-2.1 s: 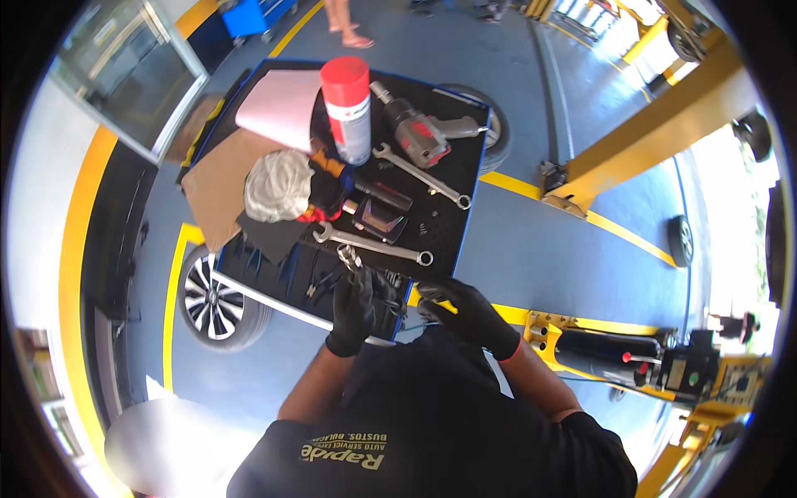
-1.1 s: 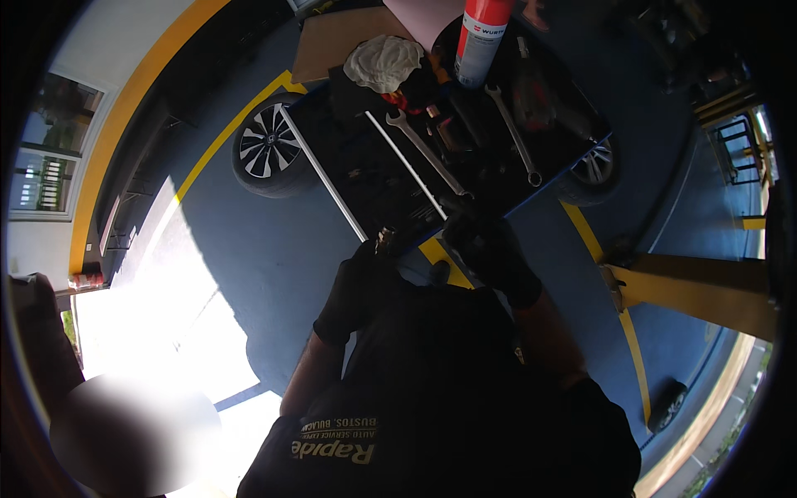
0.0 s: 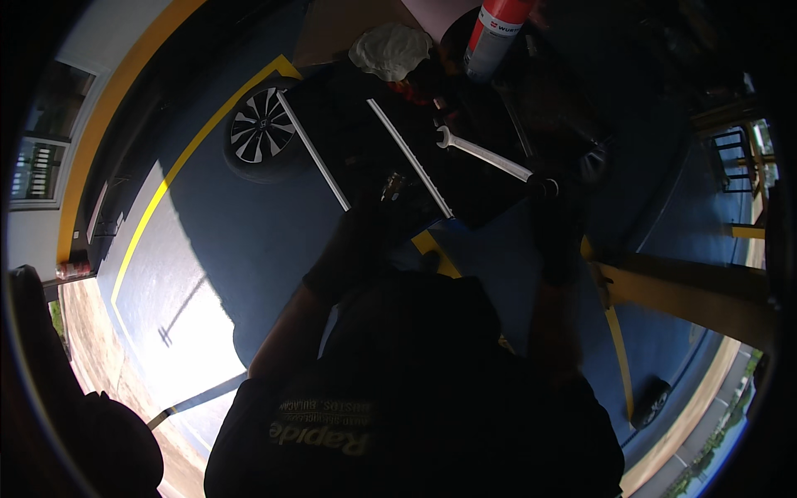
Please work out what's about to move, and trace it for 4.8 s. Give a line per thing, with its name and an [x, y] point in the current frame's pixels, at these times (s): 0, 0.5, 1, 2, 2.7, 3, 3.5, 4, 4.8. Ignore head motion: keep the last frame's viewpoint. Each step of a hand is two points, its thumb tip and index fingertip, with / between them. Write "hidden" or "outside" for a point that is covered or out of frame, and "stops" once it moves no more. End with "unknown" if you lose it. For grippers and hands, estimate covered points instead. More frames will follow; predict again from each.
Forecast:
large silver combination wrench: [494, 159] [538, 192] hidden hidden [489, 183] [497, 188] [504, 205] [498, 210] [464, 244]
air hose with brass coupler: [392, 187] [454, 191] [454, 191] [458, 193] [467, 195] [457, 192] stops
left hand: [408, 238]/[413, 200] [445, 214]/[441, 208] [445, 211]/[445, 207] [447, 210]/[446, 208] [456, 214]/[459, 213] [451, 212]/[453, 205] [452, 212]/[450, 205] [513, 220]/[478, 169] [481, 218]/[475, 201]
right hand: [532, 184]/[547, 167] [602, 190]/[598, 156] [494, 179]/[487, 171] [479, 247]/[472, 231] [492, 229]/[477, 221] [544, 238]/[520, 233] [534, 250]/[518, 236] [468, 233]/[459, 211] [467, 183]/[458, 171]

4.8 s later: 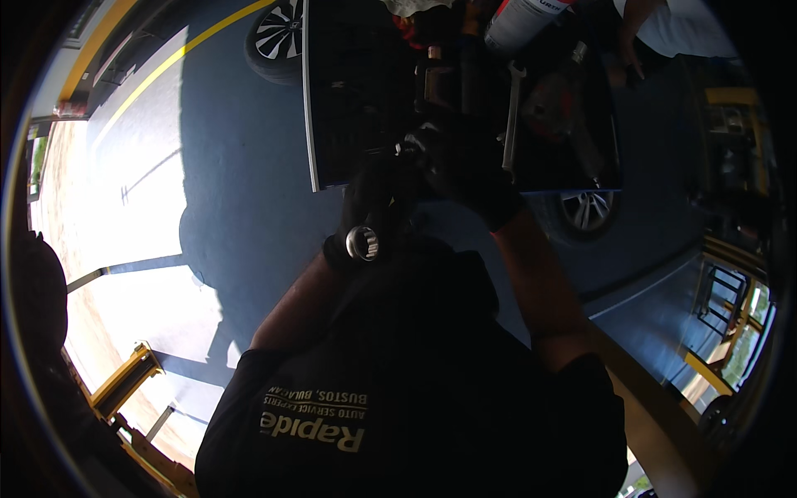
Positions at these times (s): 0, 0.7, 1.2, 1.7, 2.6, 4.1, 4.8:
large silver combination wrench: [376, 212] [365, 161] [355, 160] [347, 139] [355, 94] hidden [395, 121]
silver combination wrench: [512, 122] [512, 122] [512, 122] [512, 122] [555, 159] [431, 161] [432, 189]
air hose with brass coupler: [406, 148] hidden hidden [410, 150] [404, 157] hidden [379, 157]
left hand: [412, 192]/[413, 170] [385, 174]/[401, 149] [383, 166]/[390, 140] [356, 132]/[365, 114] [368, 69]/[379, 57] [415, 56]/[394, 12] [378, 11]/outside
right hand: [423, 151]/[416, 132] [418, 154]/[415, 133] [416, 155]/[413, 130] [462, 160]/[455, 135] [583, 154]/[584, 119] [457, 196]/[451, 169] [434, 284]/[445, 256]

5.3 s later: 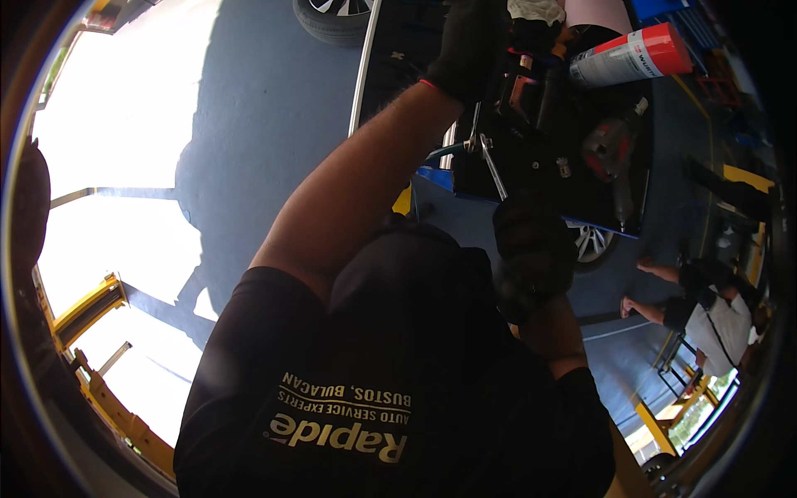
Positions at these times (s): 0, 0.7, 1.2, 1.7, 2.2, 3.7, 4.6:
large silver combination wrench: [477, 110] [488, 114] [500, 120] [481, 123] [483, 126] [418, 194] [421, 218]
silver combination wrench: [502, 193] [526, 116] [535, 83] [566, 212] [567, 222] stops
air hose with brass coupler: [474, 144] hidden hidden [484, 151] [488, 152] [465, 183] [532, 260]
left hand: [504, 7]/outside [553, 136]/[564, 92] [510, 148]/[516, 129] outside [495, 1]/[524, 2] [451, 201]/[459, 180] [466, 280]/[494, 252]
right hand: [481, 283]/[504, 267] [568, 119]/[569, 109] outside/[539, 11] [555, 209]/[564, 193] [471, 216]/[473, 204] [479, 197]/[484, 161] [524, 280]/[532, 250]

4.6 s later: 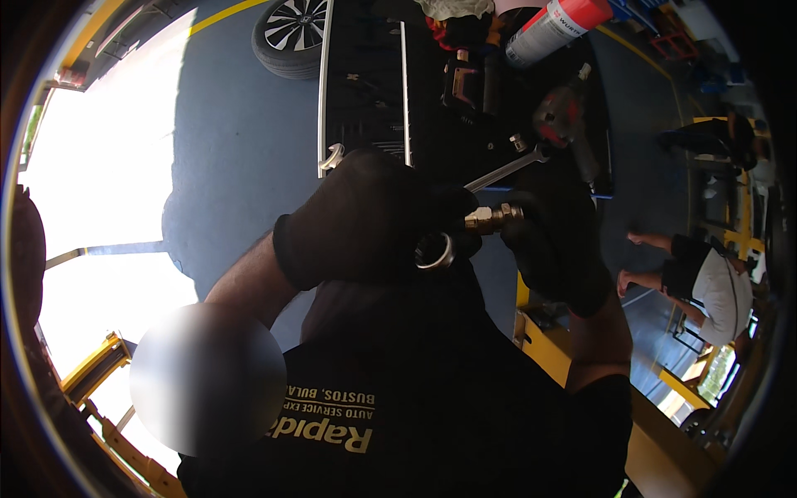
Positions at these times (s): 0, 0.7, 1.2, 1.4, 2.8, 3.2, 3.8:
large silver combination wrench: [380, 199] [387, 207] [393, 209] [386, 201] [419, 197] [433, 207] [424, 212]
air hose with brass coupler: [491, 218] [492, 235] [498, 245] [493, 225] [511, 228] [497, 212] [481, 216]
left hand: [433, 250]/[452, 217] [429, 253]/[445, 227] [443, 260]/[449, 237] [443, 248]/[444, 230] [448, 253]/[472, 223] [469, 235]/[484, 206] [440, 240]/[450, 219]
right hand: [489, 240]/[488, 208] [492, 241]/[496, 210] [491, 247]/[499, 218] [484, 259]/[488, 232] [503, 249]/[512, 209] [504, 229]/[498, 214] [483, 245]/[477, 213]

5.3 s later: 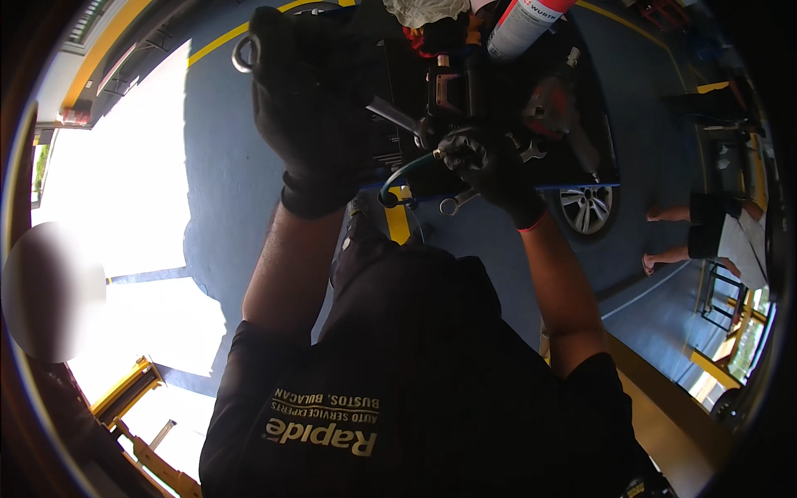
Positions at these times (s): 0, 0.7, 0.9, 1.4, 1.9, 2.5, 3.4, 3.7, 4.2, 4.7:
large silver combination wrench: [355, 96] [409, 100] [445, 152] [435, 106] [435, 130] [441, 130] [442, 133] [442, 134] [443, 123] [443, 113]
silver combination wrench: [488, 179] [488, 179] [488, 179] [499, 173] [518, 171] [481, 175] [522, 119] [499, 168] [487, 154] [496, 111]
air hose with brass coupler: [446, 152] [445, 159] [445, 157] [446, 154] [447, 150] [446, 154] [449, 152] [451, 152] [448, 154] [469, 148]
left hand: [262, 33]/[332, 36] [394, 54]/[416, 43] [465, 133]/[471, 117] [455, 82]/[459, 73] [436, 48]/[443, 49] [440, 34]/[450, 54] [470, 92]/[470, 56] [452, 43]/[456, 22] [465, 58]/[465, 35] [466, 131]/[468, 117]
right hand: [448, 160]/[447, 142] [452, 168]/[453, 149] [451, 162]/[453, 145] [457, 203]/[453, 184] [603, 224]/[568, 187] [532, 201]/[513, 207] [566, 102]/[563, 65] [542, 187]/[539, 171] [509, 150]/[517, 131] [508, 43]/[538, 19]

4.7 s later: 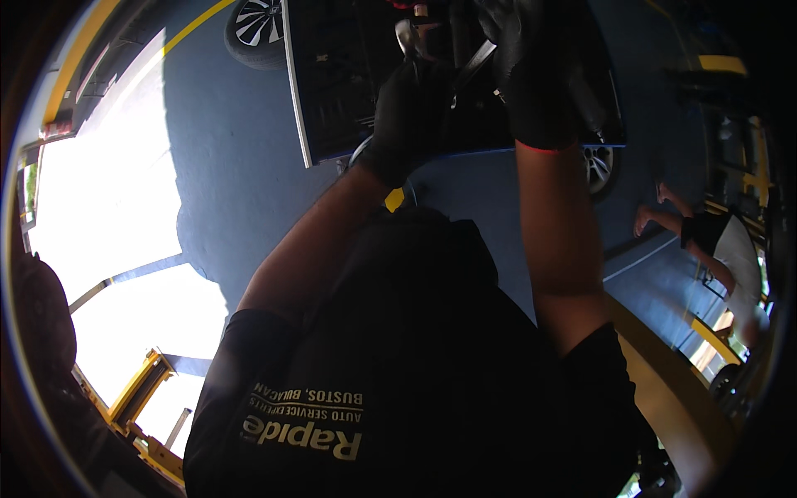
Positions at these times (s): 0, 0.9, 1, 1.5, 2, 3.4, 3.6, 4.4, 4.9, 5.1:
large silver combination wrench: [420, 65] [317, 102] [301, 103] [317, 93] [317, 54] [348, 41] [355, 39] [415, 36] [322, 30] [305, 38]
silver combination wrench: [481, 57] [533, 175] [521, 164] [373, 65] [314, 87] [633, 143] [595, 281] [567, 221] [503, 228] [471, 231]
air hose with brass coupler: [450, 102] [414, 109] [404, 104] hidden hidden [449, 143] [448, 146] [469, 198] [456, 151] [458, 143]
left hand: [447, 83]/[450, 68] [412, 106]/[399, 96] [402, 104]/[387, 96] [406, 113]/[408, 113] [399, 103]/[406, 87] [439, 138]/[442, 75] [440, 143]/[445, 87] [454, 197]/[464, 132] [444, 135]/[446, 84] [435, 116]/[432, 67]
right hand: outside [551, 198]/[549, 189] [531, 197]/[526, 185] [424, 126]/[418, 100] [435, 125]/[424, 91] [566, 160]/[575, 130] [604, 222]/[564, 197] [541, 171]/[534, 98] [507, 196]/[484, 173] [462, 225]/[451, 196]

